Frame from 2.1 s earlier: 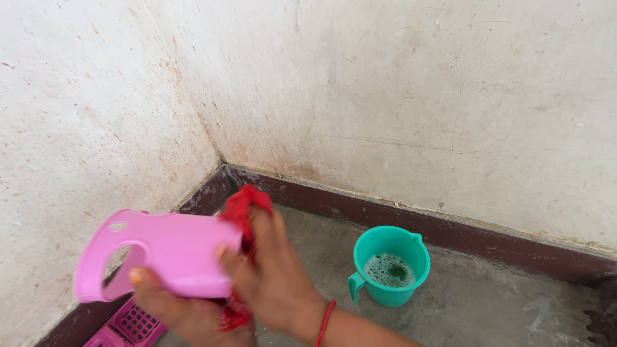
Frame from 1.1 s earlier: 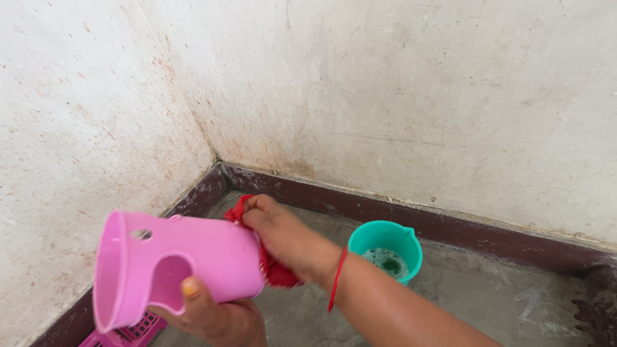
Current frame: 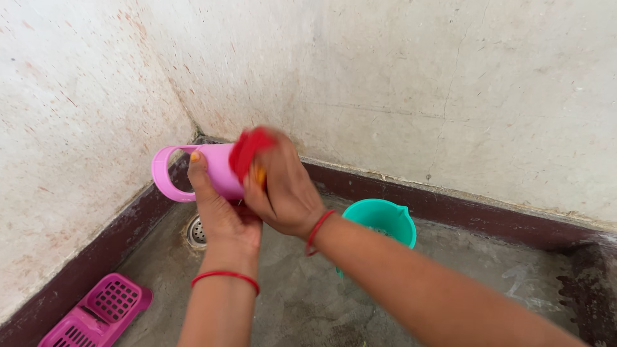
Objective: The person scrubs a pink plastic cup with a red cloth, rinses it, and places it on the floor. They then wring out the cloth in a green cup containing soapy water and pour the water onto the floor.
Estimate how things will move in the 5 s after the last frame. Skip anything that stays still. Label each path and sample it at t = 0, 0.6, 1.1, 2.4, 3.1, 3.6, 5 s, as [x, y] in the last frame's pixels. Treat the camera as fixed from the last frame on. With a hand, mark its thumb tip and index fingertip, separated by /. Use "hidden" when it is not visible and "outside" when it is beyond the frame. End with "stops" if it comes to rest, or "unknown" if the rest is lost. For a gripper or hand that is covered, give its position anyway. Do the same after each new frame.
pink plastic cup with cutouts: [204, 172] [186, 185] [190, 186] [197, 204] [198, 219] [186, 208] [187, 202]
red and orange cloth: [251, 156] [241, 165] [235, 171] [189, 212] [194, 199] [184, 254] [220, 183]
left hand: [192, 155]/[221, 151] [195, 181]/[213, 174] [178, 191]/[216, 181] [160, 227]/[203, 193] [159, 228]/[202, 193] [144, 233]/[194, 199] [162, 199]/[198, 180]
right hand: [248, 176]/[251, 159] [239, 182]/[251, 159] [230, 198]/[234, 174] [205, 239]/[188, 216] [214, 227]/[195, 203] [201, 270]/[200, 260] [225, 188]/[229, 180]

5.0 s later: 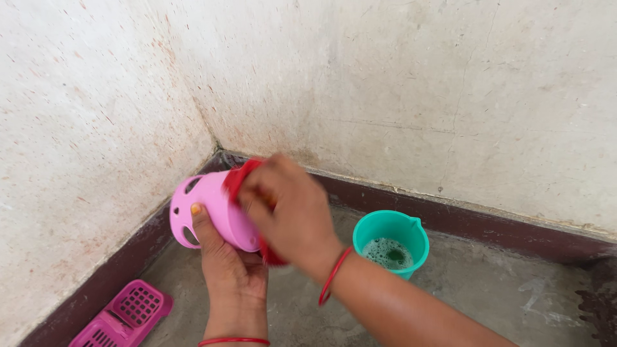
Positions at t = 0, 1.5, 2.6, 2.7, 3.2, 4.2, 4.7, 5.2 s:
pink plastic cup with cutouts: [214, 210] [253, 202] [230, 213] [217, 218] [229, 207] [183, 229] [192, 227] [202, 215]
red and orange cloth: [247, 193] [303, 151] [236, 268] [232, 260] [227, 226] [204, 256] [216, 249] [228, 271]
left hand: [193, 206]/[224, 190] [279, 225]/[233, 213] [218, 236]/[218, 211] [225, 250]/[209, 214] [179, 231]/[221, 208] [142, 242]/[180, 208] [151, 232]/[186, 204] [169, 220]/[202, 206]
right hand: [251, 198]/[254, 190] [291, 142]/[297, 133] [228, 242]/[233, 229] [242, 266]/[235, 241] [229, 254]/[229, 220] [233, 282]/[210, 272] [246, 281]/[223, 262] [220, 276]/[210, 252]

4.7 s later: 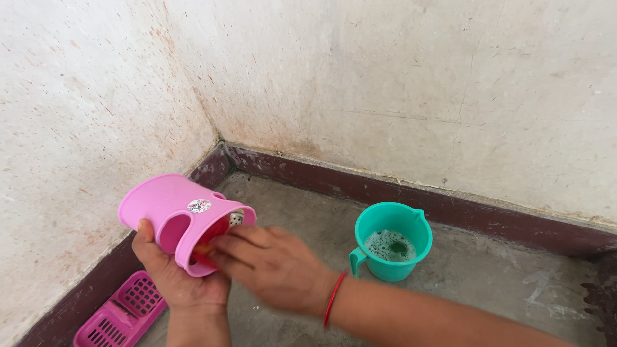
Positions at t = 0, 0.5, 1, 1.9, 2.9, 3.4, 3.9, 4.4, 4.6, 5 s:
pink plastic cup with cutouts: [183, 220] [194, 208] [202, 219] [206, 223] [242, 231] [246, 231] [205, 223] [236, 220] [231, 222] [227, 219]
red and orange cloth: [208, 243] [222, 266] [243, 222] [253, 224] [264, 282] [232, 250] [193, 228] [277, 308] [268, 313] [261, 295]
left hand: [140, 226]/[177, 196] [159, 213]/[194, 198] [174, 217]/[213, 202] [178, 220]/[211, 213] [188, 210]/[233, 200] [195, 204]/[236, 199] [147, 203]/[194, 190] [192, 202]/[227, 191] [186, 203]/[218, 192] [184, 197]/[213, 190]
right hand: [240, 275]/[216, 256] [213, 271]/[202, 246] [257, 202]/[247, 195] [255, 199]/[233, 196] [214, 245]/[198, 232] [225, 245]/[209, 223] [230, 302]/[199, 263] [239, 314]/[209, 220] [235, 308]/[209, 228] [204, 292]/[209, 274]

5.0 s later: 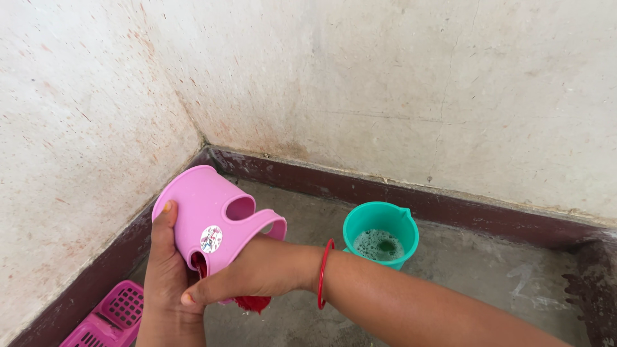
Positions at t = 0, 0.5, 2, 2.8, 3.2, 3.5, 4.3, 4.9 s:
pink plastic cup with cutouts: [214, 224] [206, 232] [140, 283] [119, 320] [107, 346] [126, 331] [177, 331] outside
red and orange cloth: [249, 301] [191, 248] hidden outside [169, 286] [201, 285] [205, 316] outside
left hand: [167, 202]/[198, 194] [164, 215]/[198, 209] [110, 260]/[121, 258] [72, 311]/[97, 296] outside/[93, 320] [100, 332]/[131, 307] outside outside
right hand: [189, 300]/[195, 281] [227, 263]/[220, 251] [139, 293]/[134, 302] outside [187, 294]/[185, 278] [191, 272]/[209, 273] [197, 317]/[182, 293] outside/[163, 330]

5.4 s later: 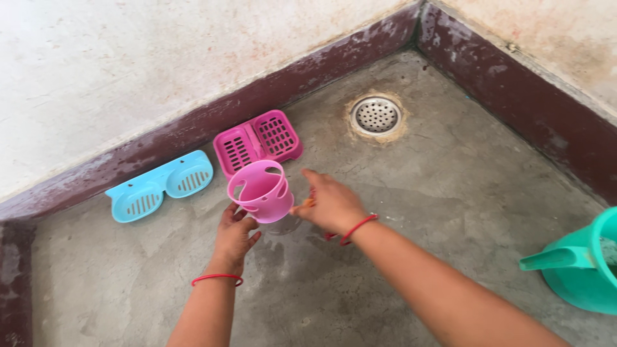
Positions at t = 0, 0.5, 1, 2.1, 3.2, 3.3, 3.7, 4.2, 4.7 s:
pink plastic cup with cutouts: [262, 193] [277, 183] [319, 157] [306, 100] [305, 108] stops
red and orange cloth: [311, 200] [293, 206] [325, 188] [315, 136] [317, 131] [316, 131] [324, 155] [336, 141] [329, 136]
left hand: [256, 221]/[241, 200] [261, 218]/[259, 193] [284, 186]/[289, 170] [272, 179]/[256, 162] [273, 174]/[259, 160] [273, 174]/[259, 160] [272, 175]/[262, 159] stops
right hand: [291, 212]/[305, 169] [268, 219]/[306, 161] [302, 184]/[337, 155] [309, 118]/[323, 105] [312, 132]/[316, 127] [311, 132]/[314, 128] [317, 123]/[317, 120] [330, 113]/[327, 108] [331, 114]/[332, 102]

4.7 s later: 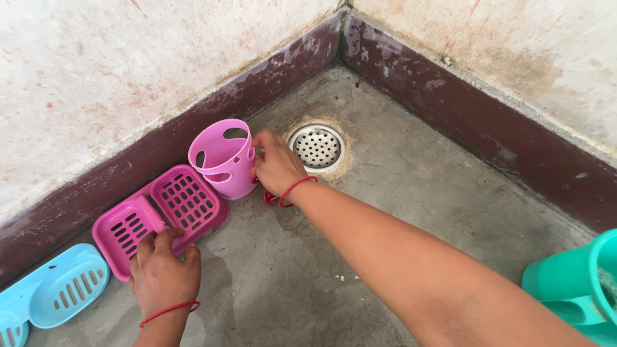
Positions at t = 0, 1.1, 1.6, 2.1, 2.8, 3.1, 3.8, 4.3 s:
pink plastic cup with cutouts: [225, 159] [220, 148] [224, 139] stops
red and orange cloth: [262, 185] [264, 202] [222, 165] [238, 161] [368, 225] [337, 215] [324, 254] [334, 255]
left hand: [191, 251]/[178, 233] [236, 189]/[200, 151] [239, 188]/[233, 172] [179, 176]/[186, 166] [330, 178]/[311, 167] [231, 168]/[236, 185] [314, 256]/[306, 256] [237, 229]/[246, 243]
right hand: [259, 158]/[258, 143] [235, 165]/[236, 128] [220, 156]/[211, 141] [279, 172]/[268, 124] [347, 190]/[393, 137] [448, 197]/[443, 170] [367, 205]/[356, 197] [426, 180]/[403, 182]

